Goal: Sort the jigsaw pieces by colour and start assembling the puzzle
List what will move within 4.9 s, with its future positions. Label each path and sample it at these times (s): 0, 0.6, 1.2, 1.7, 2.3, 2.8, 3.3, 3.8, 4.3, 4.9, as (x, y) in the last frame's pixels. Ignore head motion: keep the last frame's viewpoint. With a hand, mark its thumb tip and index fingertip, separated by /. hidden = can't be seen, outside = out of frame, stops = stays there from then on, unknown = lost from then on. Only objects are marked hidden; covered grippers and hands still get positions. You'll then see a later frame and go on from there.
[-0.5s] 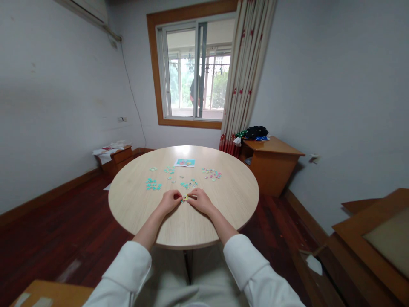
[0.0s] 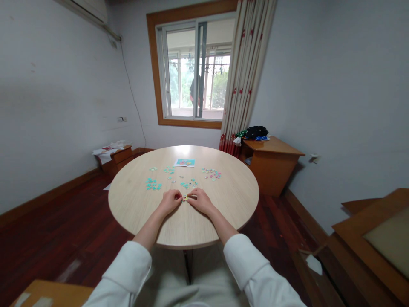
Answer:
teal jigsaw piece: (187, 188) (187, 188) (186, 188) (192, 190) (192, 191) (192, 191) (206, 181) stops
left hand: (182, 198)/(182, 200) (182, 196)/(181, 198) (177, 190)/(177, 193) stops
right hand: (187, 200)/(186, 197) (188, 198)/(187, 196) (193, 192)/(185, 189) (193, 191)/(192, 191) (193, 191)/(193, 190) (193, 192)/(193, 190) (204, 181)/(205, 180) (205, 180)/(206, 179) stops

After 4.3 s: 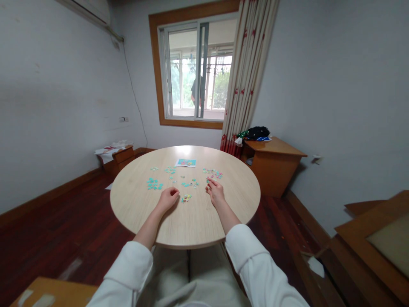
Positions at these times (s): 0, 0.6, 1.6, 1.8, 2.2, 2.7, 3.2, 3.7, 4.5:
teal jigsaw piece: (208, 181) (208, 182) (207, 181) (207, 181) (207, 181) (207, 181) (207, 183) (204, 186) (191, 193)
right hand: (207, 181)/(208, 179) (207, 181)/(209, 177) (206, 185)/(207, 178) (207, 186)/(207, 178) (207, 182)/(208, 178) (206, 180)/(207, 181) (207, 179)/(206, 180) (203, 181)/(204, 181) (190, 191)/(191, 191)

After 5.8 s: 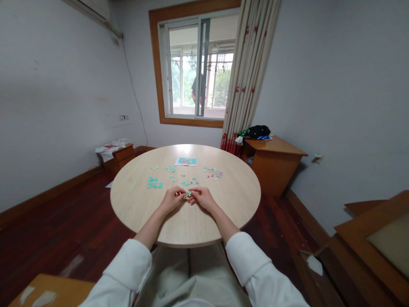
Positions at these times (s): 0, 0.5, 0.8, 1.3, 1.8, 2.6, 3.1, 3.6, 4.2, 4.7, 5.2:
teal jigsaw piece: (188, 194) (179, 186) (179, 186) (181, 189) (182, 195) stops
left hand: (185, 194)/(186, 195) (177, 187)/(178, 188) (177, 187)/(178, 188) (179, 190)/(180, 191) (180, 194)/(180, 195) (175, 195)/(182, 194) (174, 193)/(181, 194) (166, 190)/(171, 191) (164, 188)/(168, 189) stops
right hand: (189, 192)/(188, 191) (192, 188)/(191, 187) (193, 188)/(192, 186) (193, 188)/(192, 186) (193, 188)/(192, 186) (192, 188)/(192, 186) (195, 187)/(194, 186) (209, 185)/(205, 182) (201, 187)/(196, 183) (201, 186)/(201, 185) unknown

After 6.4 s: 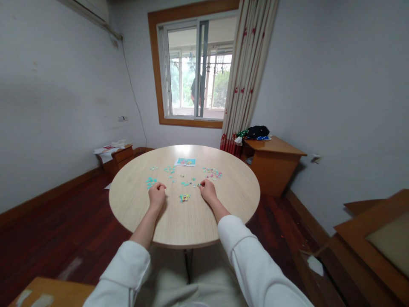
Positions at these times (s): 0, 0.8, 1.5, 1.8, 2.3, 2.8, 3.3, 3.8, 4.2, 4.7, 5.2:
green patterned jigsaw piece: (199, 185) (202, 182) (205, 182) (207, 182) (194, 190) (192, 195) (216, 182) stops

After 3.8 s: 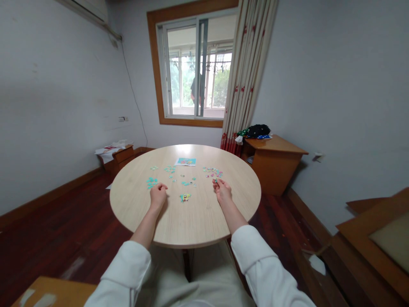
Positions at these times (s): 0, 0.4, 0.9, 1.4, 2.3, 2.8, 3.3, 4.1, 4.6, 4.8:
green patterned jigsaw piece: (215, 182) (215, 181) (216, 182) (215, 183) (222, 185) hidden hidden hidden hidden (205, 185)
right hand: (215, 178)/(219, 180) (213, 179)/(217, 176) (215, 176)/(215, 181) (215, 177)/(216, 178) (223, 181)/(218, 173) (219, 182)/(220, 181) unknown

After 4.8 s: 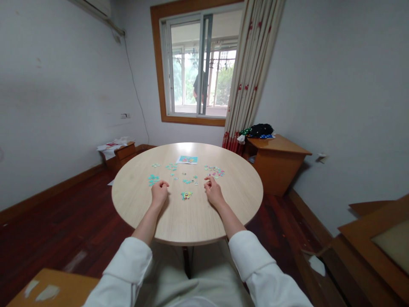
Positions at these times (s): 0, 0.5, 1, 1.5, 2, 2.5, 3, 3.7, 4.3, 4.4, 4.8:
green patterned jigsaw piece: (207, 183) (206, 187) (205, 188) (205, 188) (200, 190) (191, 193) stops
left hand: (164, 186)/(168, 187) (164, 186)/(168, 187) (164, 186)/(169, 187) (164, 186)/(168, 187) (165, 187)/(169, 188) (174, 190)/(176, 191) (182, 194)/(178, 193) (182, 194)/(178, 194) (178, 191)/(177, 193) stops
right hand: (206, 184)/(204, 180) (205, 184)/(206, 178) (206, 184)/(205, 177) (205, 186)/(205, 175) (201, 188)/(201, 175) (192, 193)/(190, 180) (190, 194)/(190, 180) (190, 195)/(188, 181) (194, 194)/(189, 199) stops

